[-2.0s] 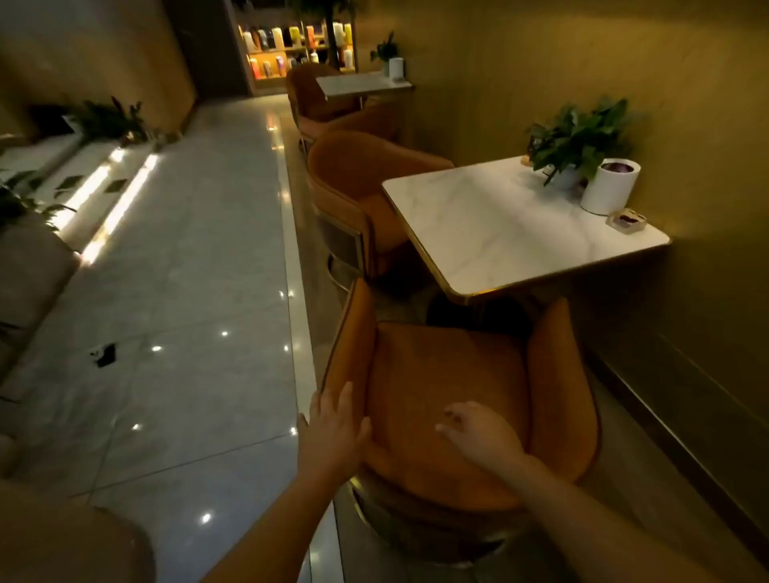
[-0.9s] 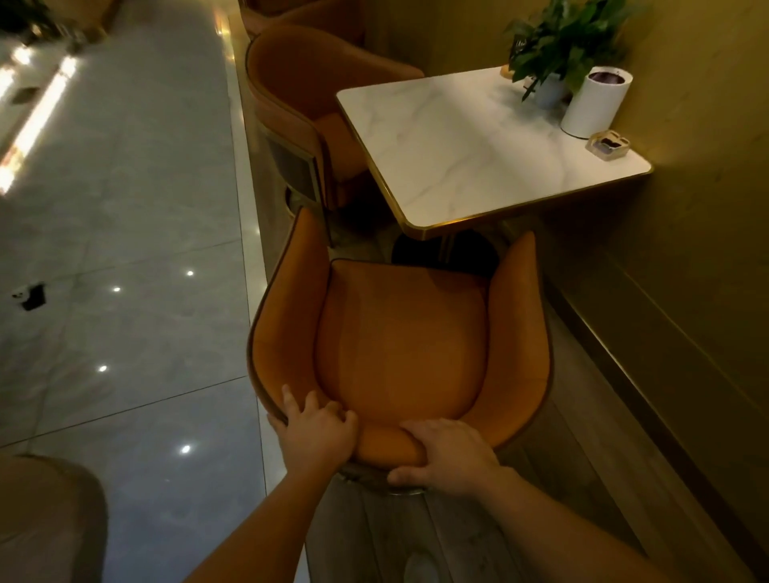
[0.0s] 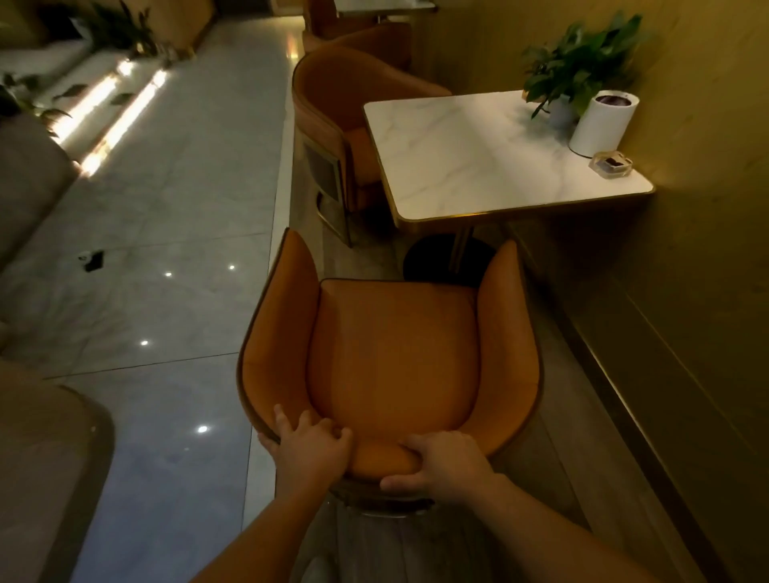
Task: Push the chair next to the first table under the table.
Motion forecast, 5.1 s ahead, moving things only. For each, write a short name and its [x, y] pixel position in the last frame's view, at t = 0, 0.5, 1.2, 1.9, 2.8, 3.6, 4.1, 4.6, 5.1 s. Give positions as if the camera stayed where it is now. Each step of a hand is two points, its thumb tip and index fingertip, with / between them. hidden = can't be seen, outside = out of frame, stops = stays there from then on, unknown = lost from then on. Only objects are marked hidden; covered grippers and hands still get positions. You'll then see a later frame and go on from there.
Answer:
orange leather armchair: [390, 367] [420, 409] [477, 421] [474, 418] [508, 377] [520, 354] [516, 348] [515, 346] [524, 332]
left hand: [345, 427]/[336, 431] [398, 483]/[389, 498] [500, 515]/[466, 514] [490, 522]/[460, 526] [603, 469]/[562, 467] [626, 409]/[589, 418] [633, 403]/[594, 410] [632, 395]/[597, 406] [569, 348]/[549, 342]
right hand: [380, 481]/[396, 445] [447, 558]/[450, 497] [555, 578]/[533, 516] [555, 533]/[542, 520] [637, 450]/[637, 470] [655, 396]/[671, 416] [659, 384]/[670, 404] [663, 379]/[663, 392] [597, 341]/[598, 347]

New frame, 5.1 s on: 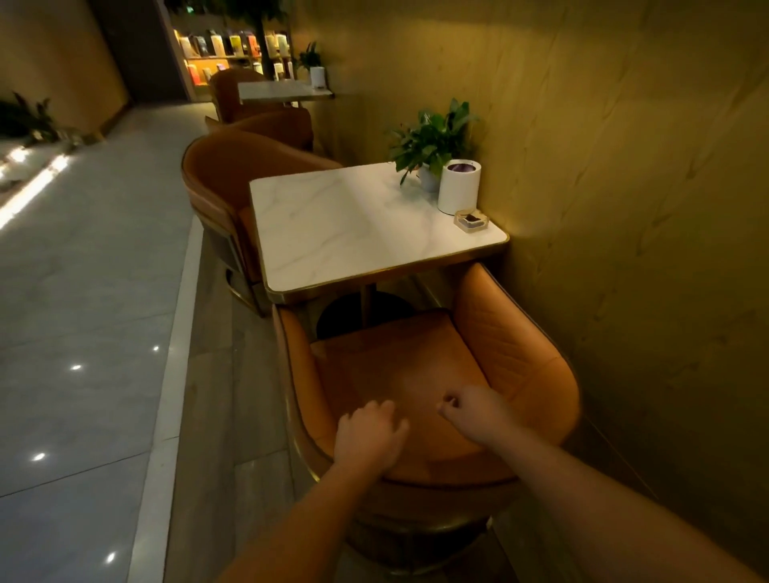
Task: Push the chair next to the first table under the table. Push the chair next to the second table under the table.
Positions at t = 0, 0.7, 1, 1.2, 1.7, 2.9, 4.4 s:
orange leather armchair: [234, 204] [234, 204] [234, 204] [234, 204] [234, 204] [234, 204] [256, 175]
left hand: [405, 413]/[394, 408] [157, 346]/[161, 316] [128, 289]/[127, 264] [136, 251]/[134, 232] [133, 195]/[131, 184] [175, 138]/[182, 135] [224, 139]/[233, 147]
right hand: [437, 399]/[444, 403] [222, 337]/[235, 338] [192, 280]/[207, 281] [192, 244]/[206, 246] [175, 194]/[184, 197] [193, 149]/[202, 154] [215, 143]/[216, 155]

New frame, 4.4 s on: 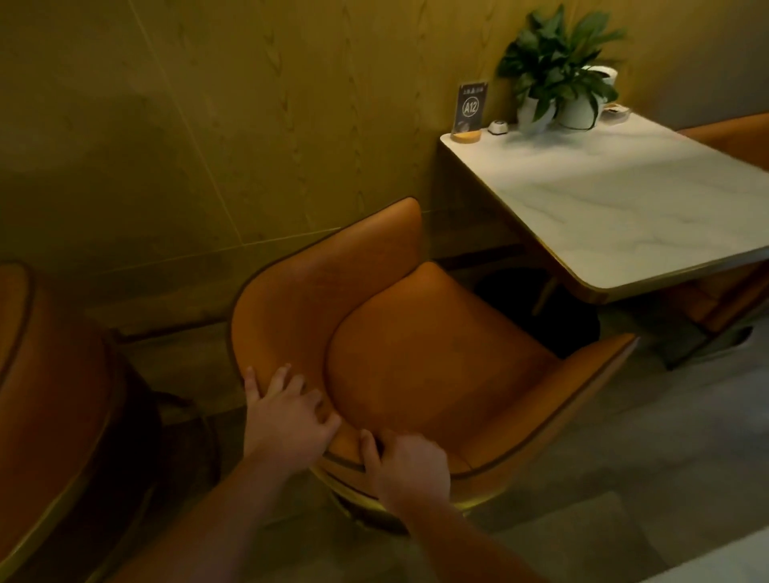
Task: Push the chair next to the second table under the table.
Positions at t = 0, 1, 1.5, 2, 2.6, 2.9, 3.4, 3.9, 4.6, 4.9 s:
orange leather armchair: [408, 361] [380, 294] [373, 268] [366, 248] [362, 244] [362, 239] [349, 221] [349, 221] [349, 221] hidden
orange leather armchair: [60, 427] [60, 427] [60, 427] [60, 427] [60, 427] [60, 427] [60, 427] [60, 427] [60, 427] outside
left hand: [338, 406]/[319, 404] [305, 295]/[298, 298] [300, 264]/[293, 271] [301, 240]/[298, 249] [301, 243]/[298, 248] [302, 239]/[303, 236] [261, 220]/[259, 202] [76, 257]/[51, 228] outside outside
right hand: [362, 435]/[383, 452] [314, 315]/[329, 332] [310, 280]/[320, 299] [310, 258]/[320, 278] [310, 260]/[318, 278] [312, 257]/[322, 276] [298, 214]/[312, 218] [127, 210]/[142, 205] outside outside

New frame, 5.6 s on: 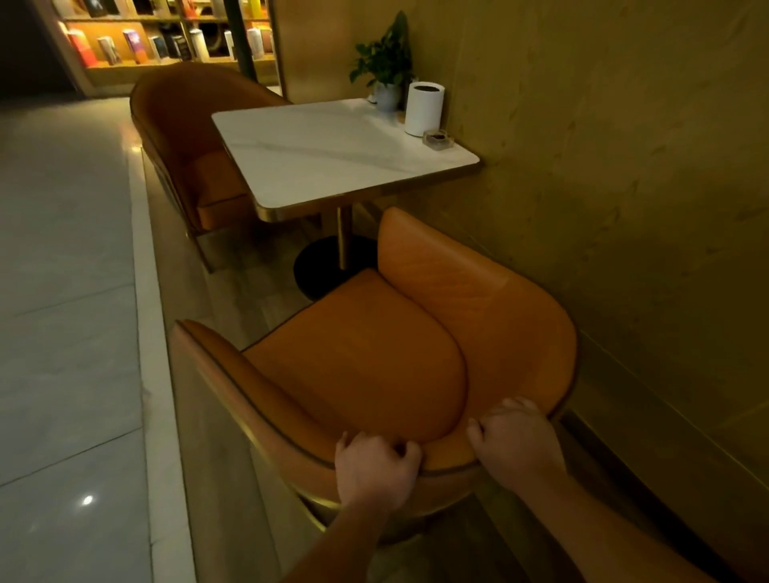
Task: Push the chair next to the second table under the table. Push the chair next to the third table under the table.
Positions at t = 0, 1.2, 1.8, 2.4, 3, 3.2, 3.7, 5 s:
orange leather armchair: [379, 367] [406, 329] [414, 296] [411, 288] [415, 283] [418, 287] [171, 114] [171, 114]
left hand: [412, 435]/[391, 467] [412, 367]/[382, 386] [411, 318]/[397, 340] [407, 313]/[397, 331] [401, 313]/[395, 329] [400, 308]/[391, 315] [372, 284]/[362, 283] [85, 141]/[77, 130]
right hand: [474, 414]/[486, 445] [460, 352]/[476, 380] [455, 310]/[465, 330] [446, 301]/[453, 312] [444, 299]/[458, 315] [446, 288]/[457, 304] [426, 258]/[435, 270] [133, 119]/[149, 120]

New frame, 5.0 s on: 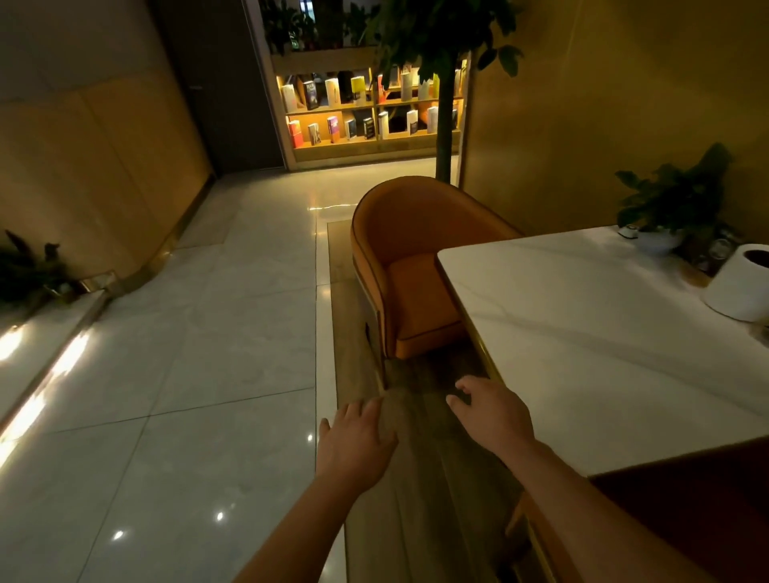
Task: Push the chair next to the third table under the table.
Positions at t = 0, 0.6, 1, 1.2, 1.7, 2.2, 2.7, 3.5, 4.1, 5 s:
orange leather armchair: [418, 270] [418, 270] [418, 270] [418, 270] [418, 270] [418, 270] [418, 256] [429, 255] [455, 255] [485, 257]
left hand: [394, 425]/[377, 390] [332, 285]/[329, 269] [305, 244]/[309, 233] [309, 231]/[314, 224] [344, 200]/[351, 196] [355, 206]/[368, 206] [369, 212]/[372, 218] [383, 212]/[381, 216] [413, 203]/[413, 209] [440, 202]/[437, 207]
right hand: [448, 392]/[455, 378] [381, 281]/[391, 279] [336, 248]/[340, 254] [338, 236]/[338, 239] [364, 214]/[372, 218] [363, 222]/[369, 230] [371, 235]/[372, 247] [385, 232]/[381, 244] [415, 228]/[408, 237] [444, 229]/[439, 239]

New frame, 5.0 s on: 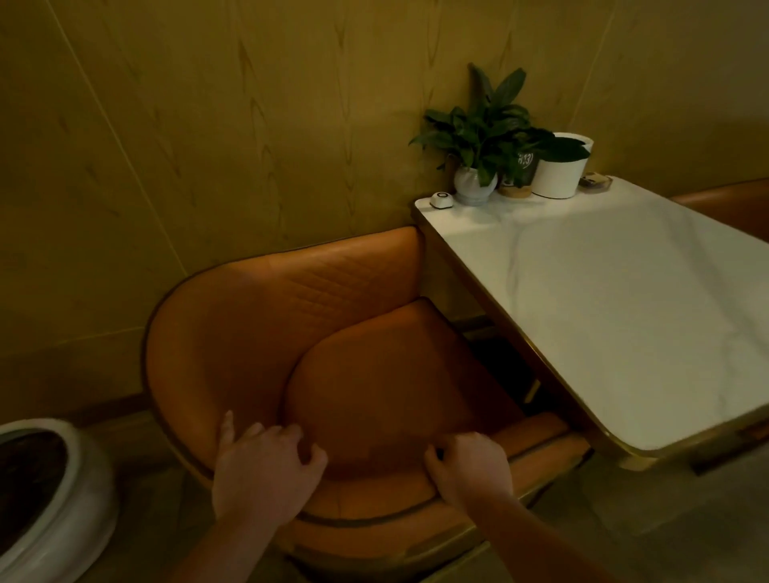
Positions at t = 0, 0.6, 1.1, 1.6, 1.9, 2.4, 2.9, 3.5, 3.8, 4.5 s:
orange leather armchair: [361, 391] [362, 390] [357, 389] [357, 389] [357, 389] [357, 389] [357, 389] [348, 388] [347, 395] [337, 418]
left hand: [316, 440]/[294, 461] [306, 435]/[296, 415] [228, 412]/[225, 363] [193, 320]/[208, 283] [234, 293]/[246, 266] [251, 290]/[267, 272] [228, 307]/[250, 306] [229, 308]/[237, 313] [226, 311]/[223, 315] [234, 288]/[252, 276]
right hand: [428, 442]/[444, 468] [425, 440]/[438, 459] [377, 410]/[380, 410] [305, 346]/[321, 348] [324, 326]/[338, 328] [344, 315]/[352, 322] [257, 371]/[269, 383] [233, 377]/[218, 397] [229, 384]/[208, 403] [241, 452]/[284, 457]

